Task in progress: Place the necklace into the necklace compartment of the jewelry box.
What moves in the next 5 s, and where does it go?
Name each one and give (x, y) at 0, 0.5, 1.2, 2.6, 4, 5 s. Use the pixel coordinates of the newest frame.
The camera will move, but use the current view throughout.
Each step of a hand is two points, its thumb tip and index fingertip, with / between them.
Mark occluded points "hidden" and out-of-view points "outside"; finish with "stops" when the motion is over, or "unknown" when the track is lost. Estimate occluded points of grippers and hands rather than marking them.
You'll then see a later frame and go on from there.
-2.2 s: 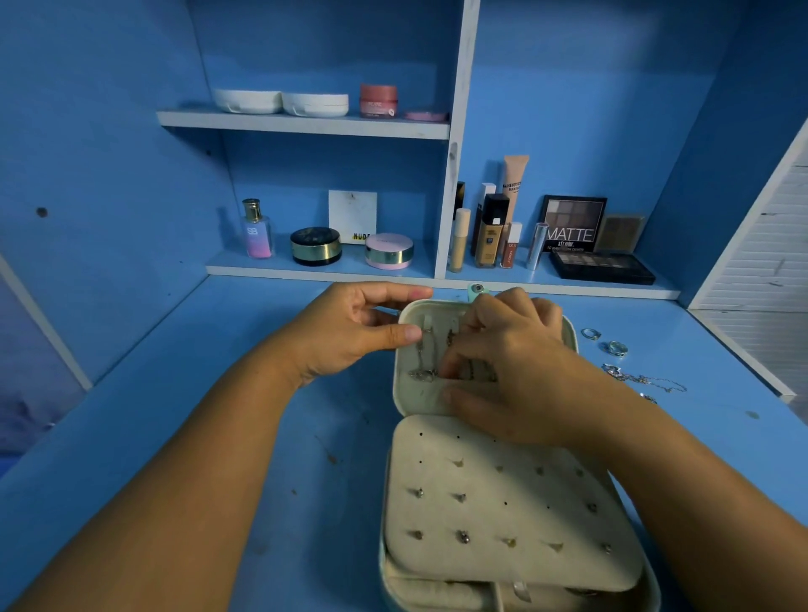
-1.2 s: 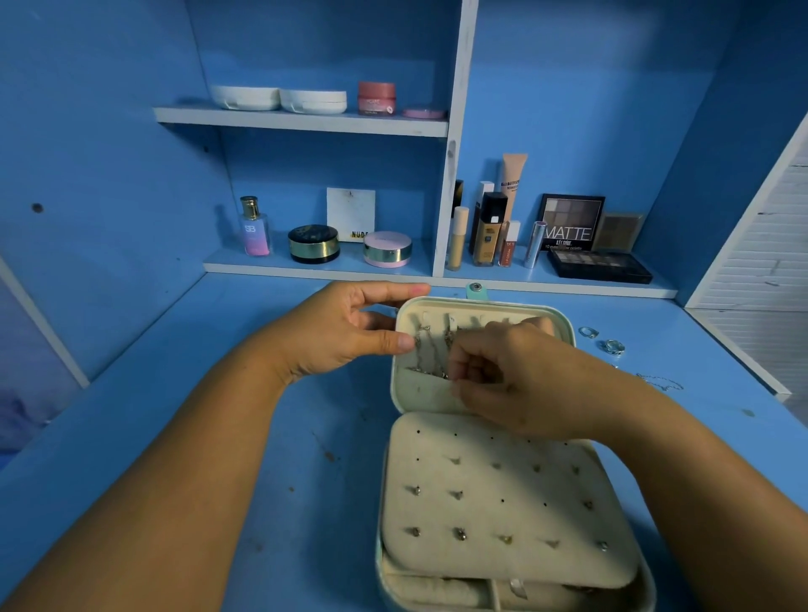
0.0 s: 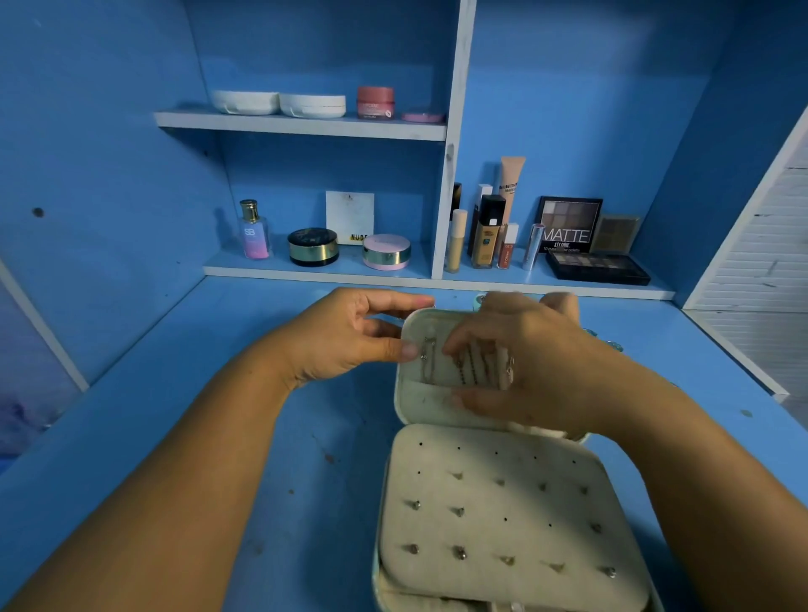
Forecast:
mint and cream jewelry box: (500, 473) (504, 476) (497, 461) (499, 473) (497, 457) (497, 457)
thin silver necklace: (656, 382) (656, 382) (656, 382) (631, 376) (571, 328) (536, 298)
left hand: (416, 353)/(435, 300) (413, 366)/(436, 343) (416, 355)/(434, 337) (484, 415)/(464, 333) (551, 372)/(568, 344) (483, 263)/(494, 272)
right hand: (447, 393)/(438, 343) (509, 376)/(490, 352) (533, 338)/(513, 334) (633, 373)/(646, 380) (566, 307)/(559, 295) (622, 282)/(610, 270)

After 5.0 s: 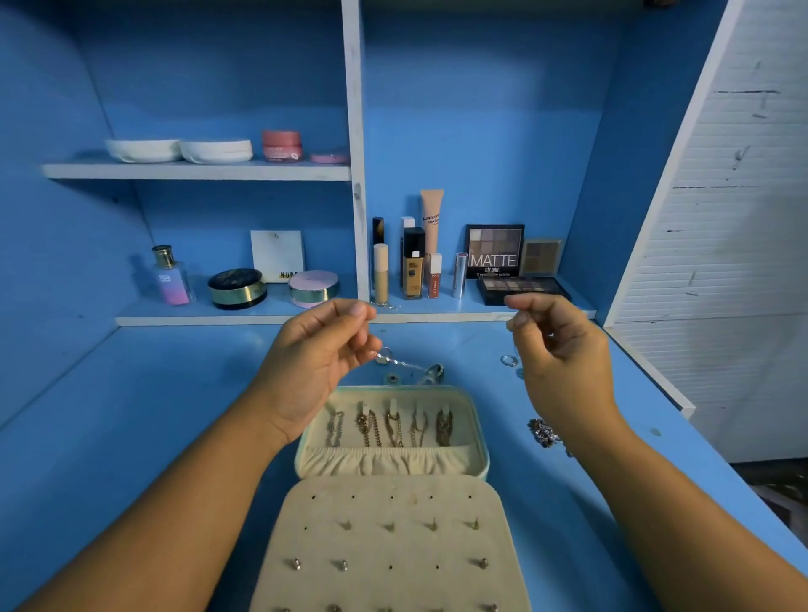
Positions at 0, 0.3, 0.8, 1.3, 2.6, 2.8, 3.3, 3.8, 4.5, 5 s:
thin silver necklace: (423, 341) (395, 352) (425, 332) (436, 312) (436, 318) (420, 341) (417, 355) (435, 352) (438, 361) (439, 370)
left hand: (374, 307)/(382, 316) (364, 304)/(388, 303) (405, 332)/(416, 331) (358, 321)/(362, 330) (372, 312)/(391, 317) (377, 311)/(396, 315) (416, 349)/(435, 349) (424, 353)/(433, 363) (443, 376)/(464, 387) (441, 405)/(443, 404)
right hand: (520, 314)/(504, 303) (469, 371)/(439, 377) (446, 343)/(429, 353) (532, 295)/(512, 304) (526, 314)/(519, 332) (499, 347)/(491, 356) (420, 374)/(407, 372) (450, 332)/(435, 348) (439, 329)/(437, 346) (455, 334)/(450, 340)

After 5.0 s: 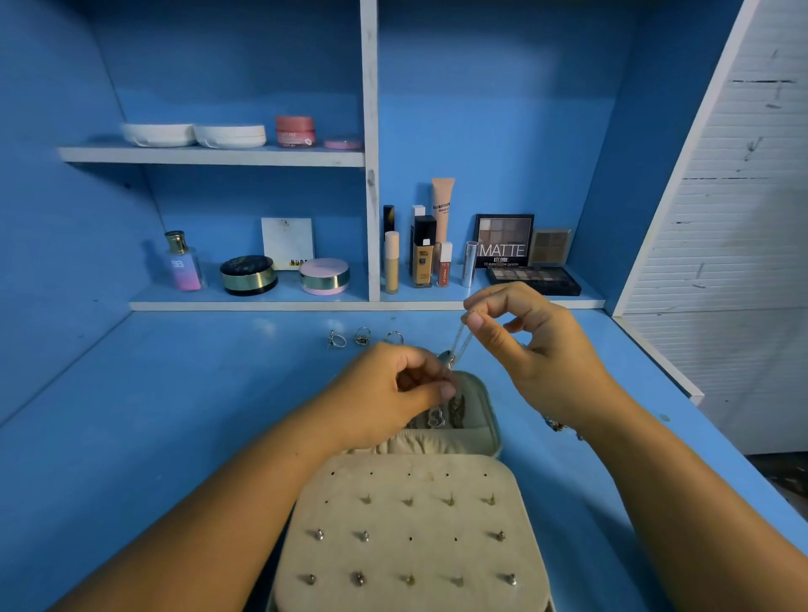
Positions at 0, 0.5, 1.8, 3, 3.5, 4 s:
thin silver necklace: (456, 351) (456, 360) (456, 383) (452, 387) stops
left hand: (454, 387)/(456, 387) (462, 411)/(464, 399) (465, 439)/(453, 428) (468, 436)/(449, 424) (463, 432)/(440, 431) (460, 403)/(454, 384)
right hand: (472, 316)/(466, 323) (468, 316)/(470, 324) (458, 333)/(460, 341) (456, 354)/(460, 359) (454, 349)/(458, 355) (453, 356)/(457, 362)

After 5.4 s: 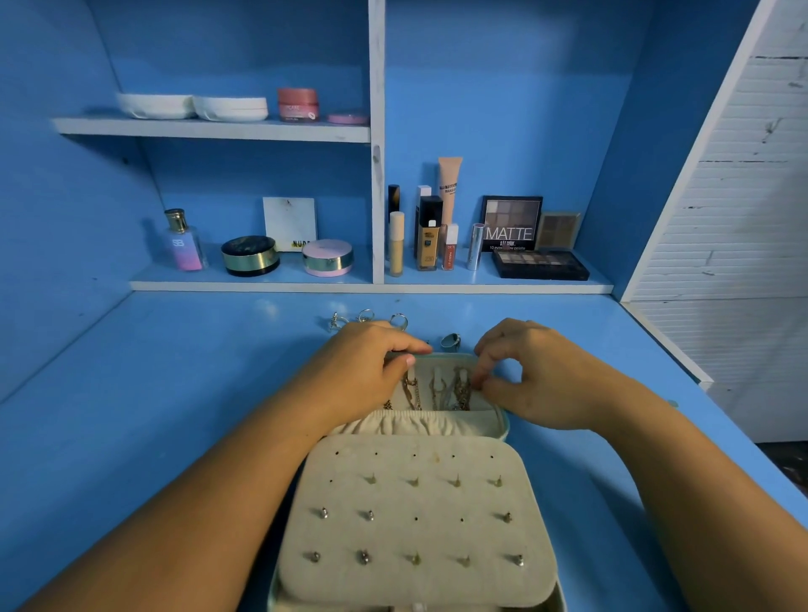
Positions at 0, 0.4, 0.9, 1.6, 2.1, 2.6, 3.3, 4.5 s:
mint and cream jewelry box: (417, 473) (417, 473) (423, 461) (424, 454) (423, 456) stops
thin silver necklace: (472, 385) (467, 390) (467, 364) (459, 352) (472, 360) stops
silver chain with charms: hidden hidden hidden hidden hidden hidden (564, 399) (537, 379)
left hand: (413, 353)/(434, 338) (410, 352)/(424, 341) (396, 312)/(410, 306) (397, 302)/(413, 294) (396, 302)/(411, 293) (432, 378)/(428, 292) (434, 381)/(426, 297) (432, 382)/(426, 300)
right hand: (474, 381)/(464, 385) (462, 402)/(441, 387) (459, 412)/(444, 369) (469, 401)/(460, 367) (464, 406)/(456, 375) (466, 406)/(454, 365) (556, 340)/(550, 333) (533, 389)/(541, 383)

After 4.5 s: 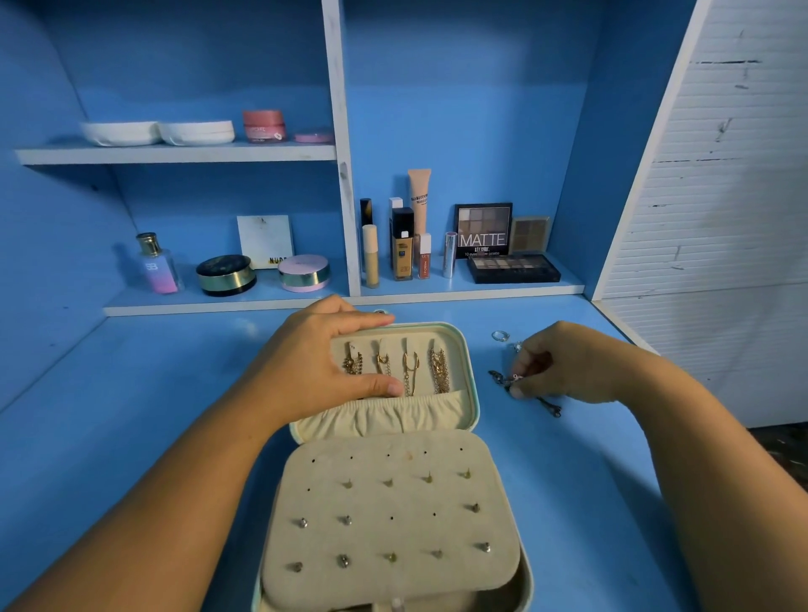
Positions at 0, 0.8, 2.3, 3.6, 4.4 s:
silver chain with charms: (513, 381) (504, 339) (403, 353) (401, 349) (407, 337)
left hand: (404, 392)/(397, 311) (406, 403)/(391, 350) (394, 304)/(404, 309) (404, 307)/(410, 293) (359, 293)/(368, 320)
right hand: (507, 392)/(515, 385) (509, 310)/(492, 309) (420, 370)/(407, 362) (390, 369)/(387, 378) (443, 327)/(439, 311)

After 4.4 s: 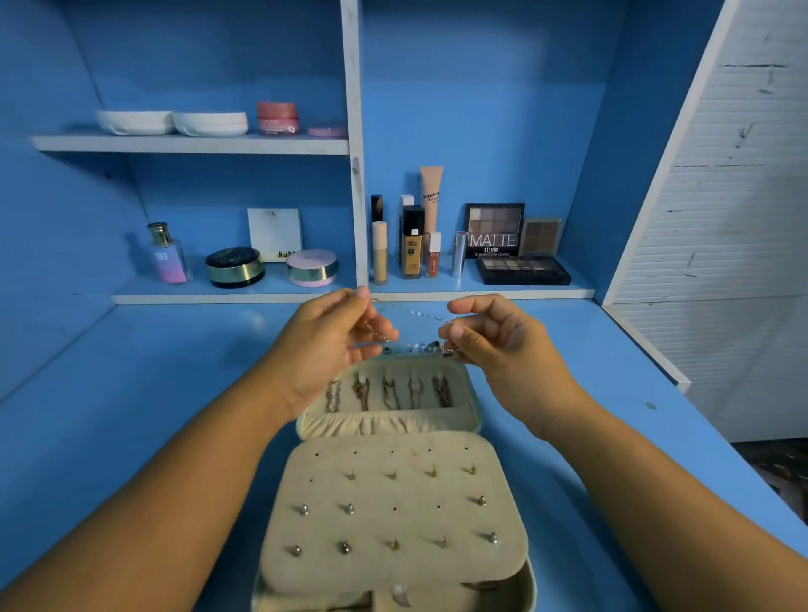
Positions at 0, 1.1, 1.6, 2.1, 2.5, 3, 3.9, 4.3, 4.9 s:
silver chain with charms: (414, 336) (406, 348) (422, 362) (421, 363) (422, 355) (437, 354) (415, 329) (404, 347) (412, 317)
left hand: (367, 290)/(376, 318) (371, 321)/(361, 323) (413, 341)/(439, 341) (406, 341)/(420, 356) (408, 298)/(404, 350) (411, 333)/(419, 325) (391, 293)/(407, 305) (407, 301)/(414, 310) (383, 309)/(389, 324)
right hand: (451, 327)/(448, 311) (430, 356)/(438, 318) (429, 357)/(444, 282) (435, 358)/(443, 290) (446, 350)/(440, 311) (443, 334)/(440, 311) (468, 345)/(434, 354) (418, 344)/(405, 348) (444, 312)/(431, 333)

